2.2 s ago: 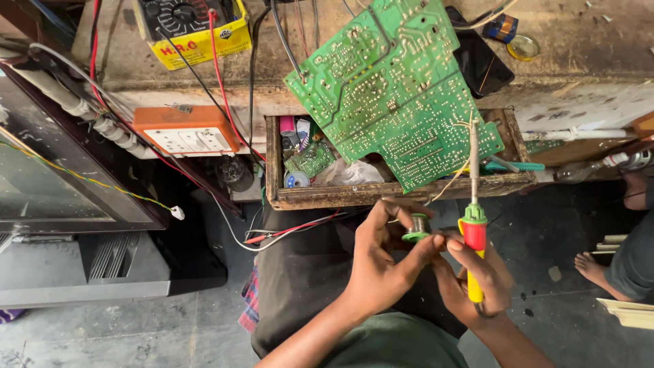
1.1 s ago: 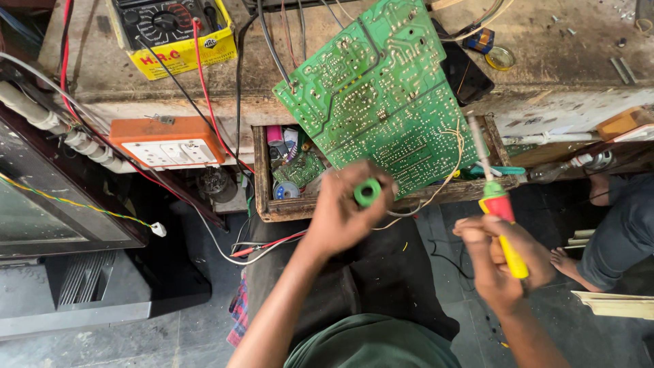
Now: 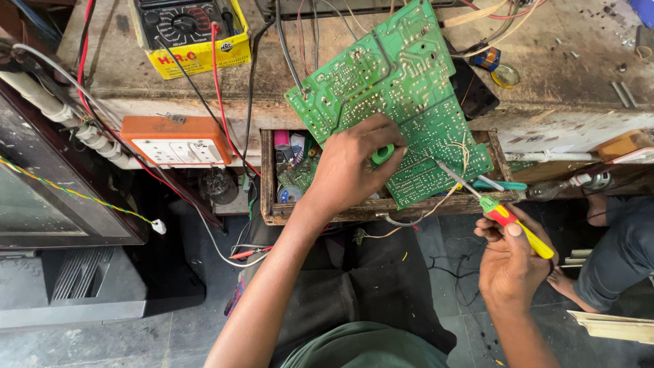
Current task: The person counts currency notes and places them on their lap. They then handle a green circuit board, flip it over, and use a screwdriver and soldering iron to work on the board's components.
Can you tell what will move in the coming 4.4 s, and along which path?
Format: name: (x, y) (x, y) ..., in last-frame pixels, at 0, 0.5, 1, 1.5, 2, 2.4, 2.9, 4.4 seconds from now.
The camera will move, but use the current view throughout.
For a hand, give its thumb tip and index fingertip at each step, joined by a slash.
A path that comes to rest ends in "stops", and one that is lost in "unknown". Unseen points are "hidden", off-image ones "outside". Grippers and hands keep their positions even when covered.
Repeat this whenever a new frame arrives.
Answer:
green solder wire spool: (382, 154) (382, 152) (383, 151) (383, 152) (372, 150) (354, 183) (375, 191) (385, 188)
left hand: (401, 152)/(400, 143) (400, 151)/(398, 144) (401, 151)/(400, 144) (401, 149)/(399, 143) (392, 147)/(388, 141) (374, 172)/(371, 168) (396, 178)/(391, 176) (404, 177)/(401, 172)
right hand: (514, 224)/(509, 209) (513, 225)/(507, 209) (511, 226)/(508, 208) (511, 228)/(509, 210) (511, 229)/(509, 211) (509, 228)/(507, 211) (519, 235)/(517, 219) (512, 238)/(509, 223)

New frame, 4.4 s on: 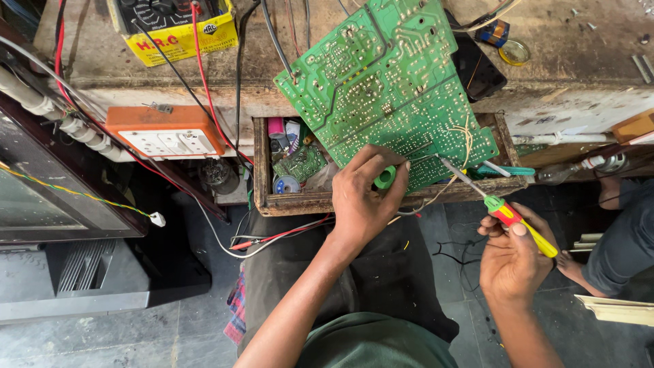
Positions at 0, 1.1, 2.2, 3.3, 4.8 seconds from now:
yellow and red soldering iron: (494, 204) (493, 204) (496, 206) (467, 215) (468, 212)
green solder wire spool: (384, 178) (382, 176) (371, 178) (359, 200) (350, 195)
left hand: (404, 167)/(401, 161) (403, 165)/(398, 162) (393, 168)/(388, 166) (375, 187)/(370, 185) (367, 183)/(361, 177)
right hand: (519, 227)/(515, 212) (517, 227)/(515, 209) (522, 230)/(517, 214) (491, 234)/(490, 218) (492, 231)/(491, 215)

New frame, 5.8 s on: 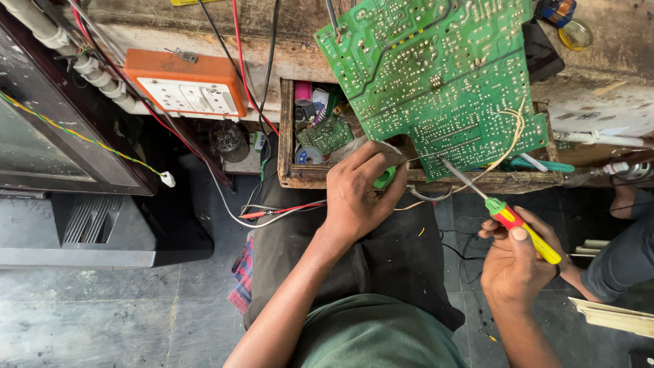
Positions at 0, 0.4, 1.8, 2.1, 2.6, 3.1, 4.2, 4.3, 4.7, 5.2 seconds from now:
green solder wire spool: (384, 178) (384, 178) (383, 178) (388, 180) (393, 175) stops
left hand: (404, 167)/(401, 160) (404, 167)/(401, 159) (404, 167)/(402, 160) (407, 168)/(405, 160) (414, 167)/(410, 161) stops

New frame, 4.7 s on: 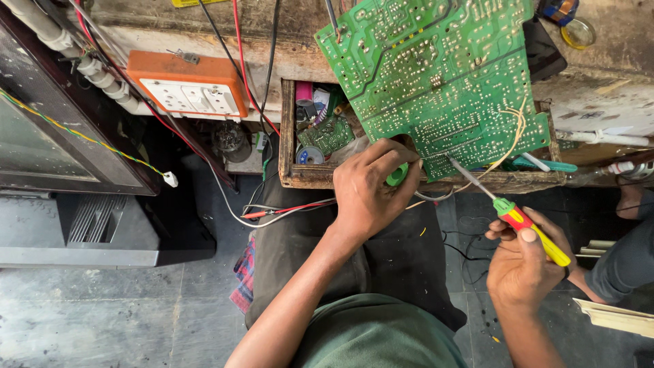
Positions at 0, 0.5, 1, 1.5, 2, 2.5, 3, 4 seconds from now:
yellow and red soldering iron: (504, 208) (503, 206) (505, 206) (504, 207) (507, 209) (504, 207) (507, 209) outside
left hand: (418, 163)/(414, 159) (419, 162)/(414, 158) (420, 161)/(415, 157) (421, 161)/(419, 157) (420, 162)/(417, 158) (422, 161)/(419, 157) (422, 164)/(416, 160) (432, 164)/(429, 158)
right hand: (529, 231)/(530, 217) (529, 230)/(530, 214) (529, 231)/(530, 215) (531, 231)/(530, 215) (531, 232)/(532, 215) (530, 231)/(529, 217) (533, 234)/(533, 220) outside

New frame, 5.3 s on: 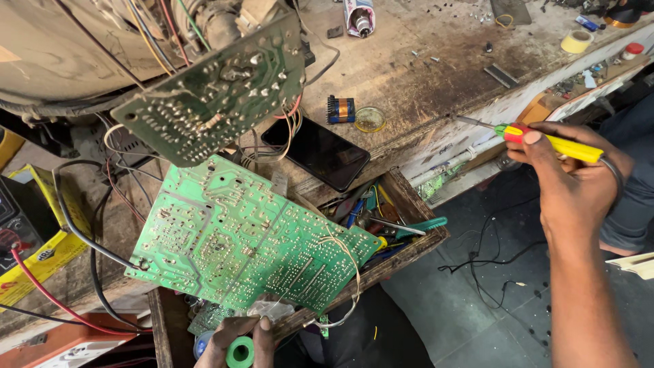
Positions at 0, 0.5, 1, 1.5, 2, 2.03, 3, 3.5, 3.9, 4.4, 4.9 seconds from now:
yellow and red soldering iron: (506, 132) (502, 130) (491, 136) (466, 222) (408, 285) (408, 284) (403, 279) (401, 279) (401, 280) (404, 277) (405, 276)
green solder wire spool: (241, 353) (244, 347) (250, 342) (251, 330) (258, 331) (257, 331) (269, 326) (269, 328) (267, 326) (266, 323) (261, 322)
left hand: (261, 316)/(249, 317) (268, 316)/(258, 312) (275, 316)/(266, 312) (272, 308)/(263, 307) (271, 308)/(262, 309) (271, 309)/(263, 310) (281, 307)/(274, 306) (280, 309)/(274, 306) (281, 308)/(273, 305) (279, 305)/(272, 306) (276, 306)/(268, 307)
right hand: (535, 132)/(542, 123) (533, 133)/(541, 123) (522, 135)/(526, 128) (492, 249)/(491, 227) (429, 302)/(428, 281) (430, 302)/(429, 281) (424, 297)/(423, 278) (422, 296)/(420, 278) (422, 296)/(420, 278) (425, 295)/(425, 276) (427, 293)/(426, 275)

